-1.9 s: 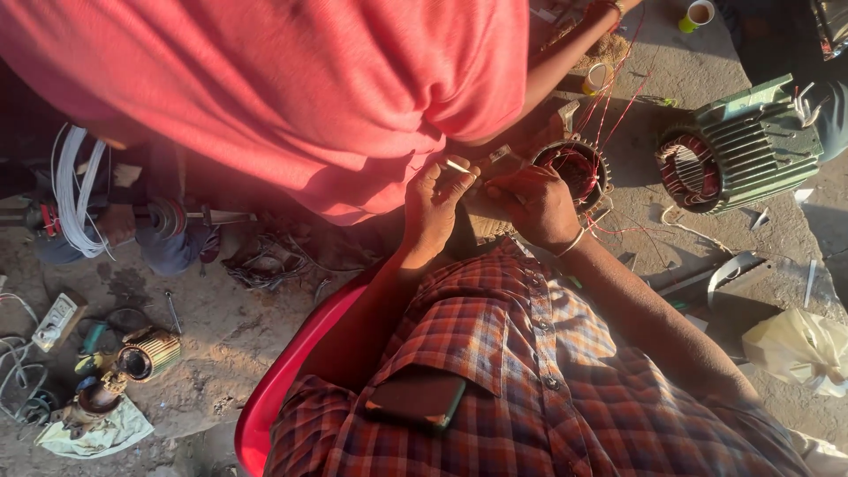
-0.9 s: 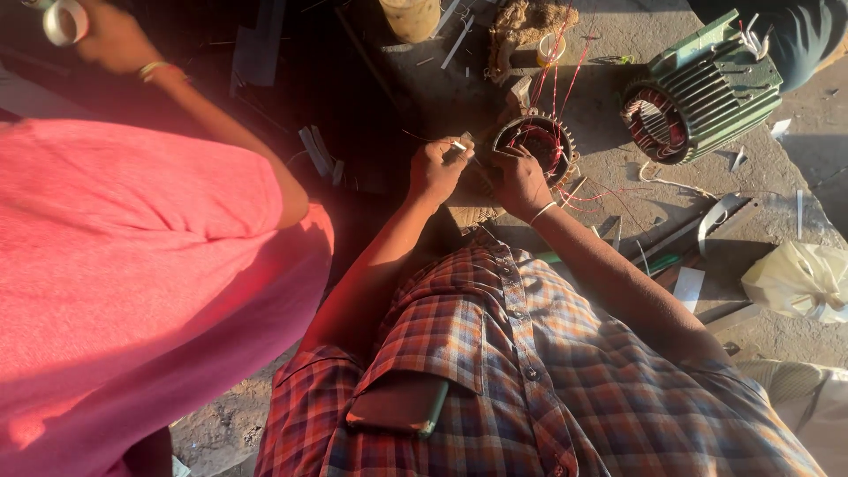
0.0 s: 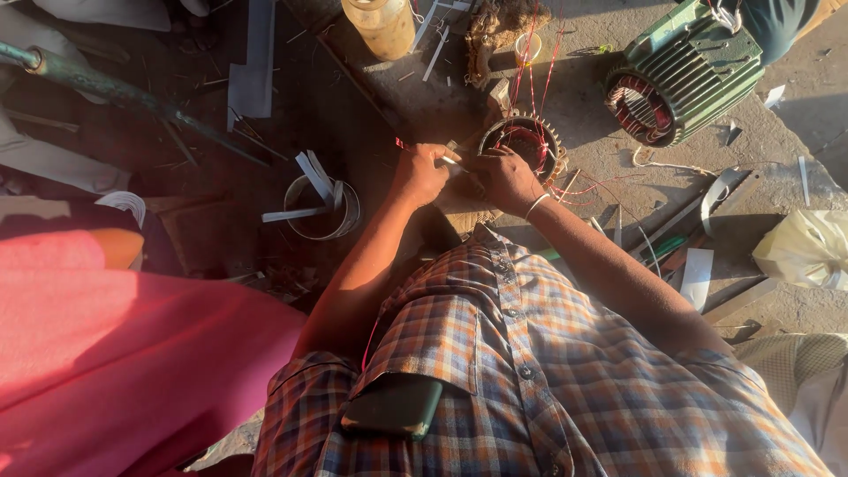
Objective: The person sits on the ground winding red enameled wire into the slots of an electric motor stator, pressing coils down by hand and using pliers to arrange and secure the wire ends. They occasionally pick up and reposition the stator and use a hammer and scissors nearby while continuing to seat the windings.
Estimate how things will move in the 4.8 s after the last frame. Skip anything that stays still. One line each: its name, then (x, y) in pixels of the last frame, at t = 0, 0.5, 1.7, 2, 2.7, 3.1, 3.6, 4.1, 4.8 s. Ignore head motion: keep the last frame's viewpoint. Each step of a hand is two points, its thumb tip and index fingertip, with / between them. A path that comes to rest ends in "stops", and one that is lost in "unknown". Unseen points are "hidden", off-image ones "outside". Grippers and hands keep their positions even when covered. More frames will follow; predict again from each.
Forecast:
short white insulating sleeve: (448, 160) hidden hidden hidden (553, 221) (553, 225) stops
red enameled wire leads: (469, 174) hidden (565, 229) (549, 242) (547, 238) (549, 238) (549, 234) (546, 244) (545, 240)
left hand: (455, 166)/(457, 157) (480, 175)/(478, 165) (520, 220)/(534, 220) (527, 236)/(543, 237) (534, 235)/(543, 233) (540, 236)/(548, 237) (541, 237)/(545, 240) stops
right hand: (477, 176)/(465, 164) (474, 166)/(459, 158) (562, 241)/(569, 232) (547, 255)/(548, 247) (545, 245)/(542, 241) (549, 237)/(543, 238) (544, 249)/(548, 230) (540, 249)/(543, 247) (547, 241)/(551, 248)

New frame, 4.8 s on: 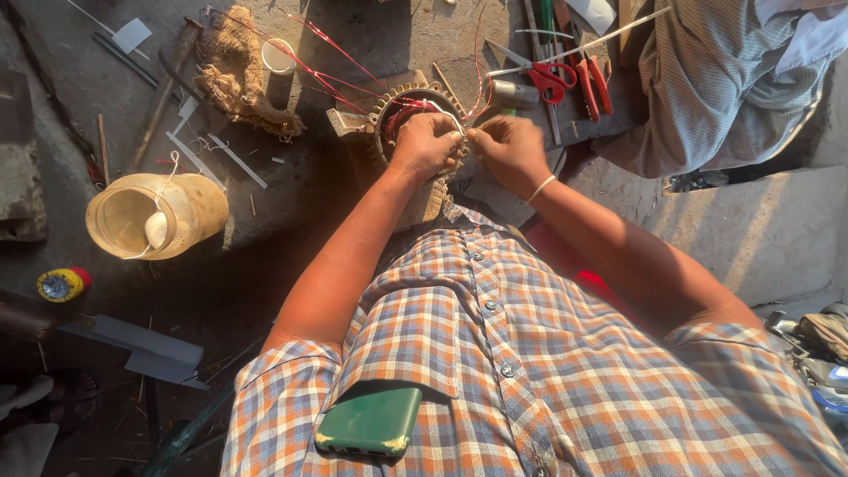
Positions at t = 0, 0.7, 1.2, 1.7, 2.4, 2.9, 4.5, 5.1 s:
short white insulating sleeve: (454, 122) (455, 116) (457, 114) (457, 114) (459, 115) hidden hidden (415, 96)
red enameled wire leads: (466, 134) (467, 125) (469, 130) (469, 126) (474, 125) hidden hidden (435, 101)
left hand: (459, 136)/(464, 135) (459, 129)/(465, 131) (462, 127)/(466, 129) (461, 127)/(466, 131) (462, 130)/(466, 133) (478, 103)/(487, 94) (437, 83)/(428, 80) (426, 109)/(419, 104)
right hand: (473, 134)/(479, 133) (488, 129)/(477, 111) (473, 135)/(472, 127) (473, 133)/(471, 127) (482, 124)/(486, 127) (500, 95)/(517, 104) (422, 73)/(426, 78) (447, 108)/(444, 113)

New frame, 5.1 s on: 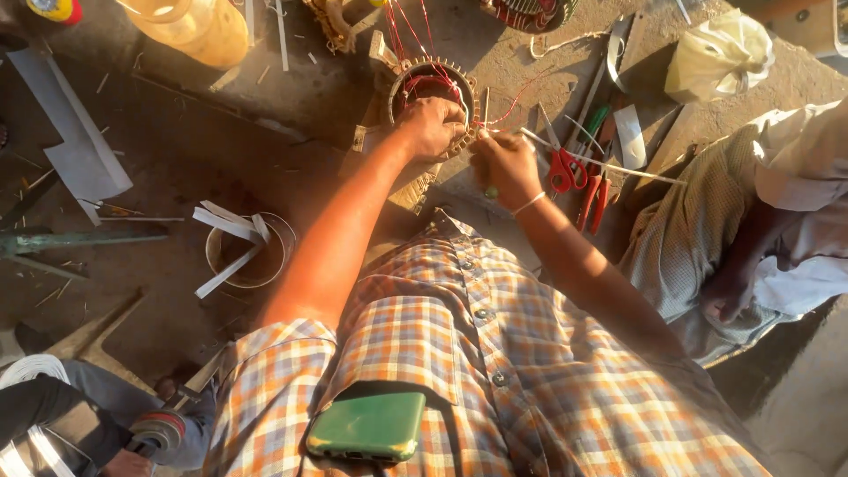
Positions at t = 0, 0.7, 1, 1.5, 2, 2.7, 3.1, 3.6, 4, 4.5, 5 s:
red-handled pliers: (596, 192) (596, 192) (599, 190) (612, 199) (601, 198) (524, 188) (509, 172) (504, 179) (526, 199) (510, 180) (526, 200)
short white insulating sleeve: (465, 114) (449, 120) (449, 121) (449, 113) (448, 118) (462, 111) stops
red enameled wire leads: (477, 129) (460, 144) (458, 152) (456, 151) (456, 150) (476, 133) stops
left hand: (465, 129)/(464, 123) (446, 138)/(445, 136) (445, 135)/(449, 137) (447, 130)/(448, 137) (447, 126)/(449, 136) (474, 128)/(455, 136) (478, 128)/(456, 139) stops
right hand: (482, 139)/(477, 143) (472, 148)/(462, 165) (568, 196)/(599, 186) (590, 212)/(584, 211) (567, 210)/(605, 208) (533, 226)/(532, 195) (524, 206)/(524, 169) (508, 212)/(507, 199) (532, 237)/(539, 200) (507, 206)/(518, 177) (525, 226)/(544, 191)

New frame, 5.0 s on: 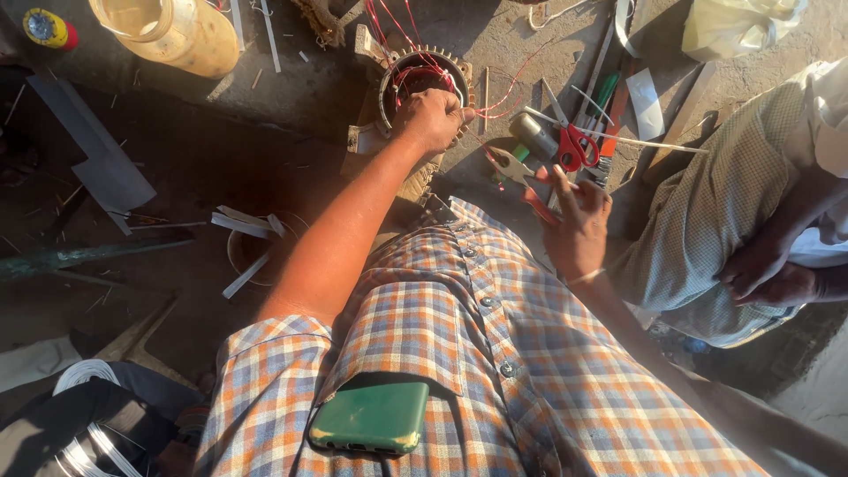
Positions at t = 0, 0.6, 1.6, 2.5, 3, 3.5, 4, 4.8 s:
red-handled pliers: (527, 183) (502, 176) (503, 177) (516, 168) (523, 219) (477, 186) (474, 188) (470, 209)
red enameled wire leads: (472, 117) (474, 123) (474, 125) (475, 126) (479, 150) (495, 154) (493, 151) hidden
left hand: (474, 111)/(456, 126) (480, 115)/(457, 124) (477, 121)/(457, 129) (480, 121)/(462, 122) (458, 137)/(464, 115) (474, 140)/(475, 135) (475, 144)/(480, 135) (511, 156)/(508, 146)
right hand: (534, 208)/(551, 170) (521, 212)/(510, 194) (522, 226)/(512, 202) (535, 195)/(533, 169) (524, 253)/(526, 224) (458, 217)/(476, 182) (454, 209)/(475, 184) (457, 205)/(477, 183)

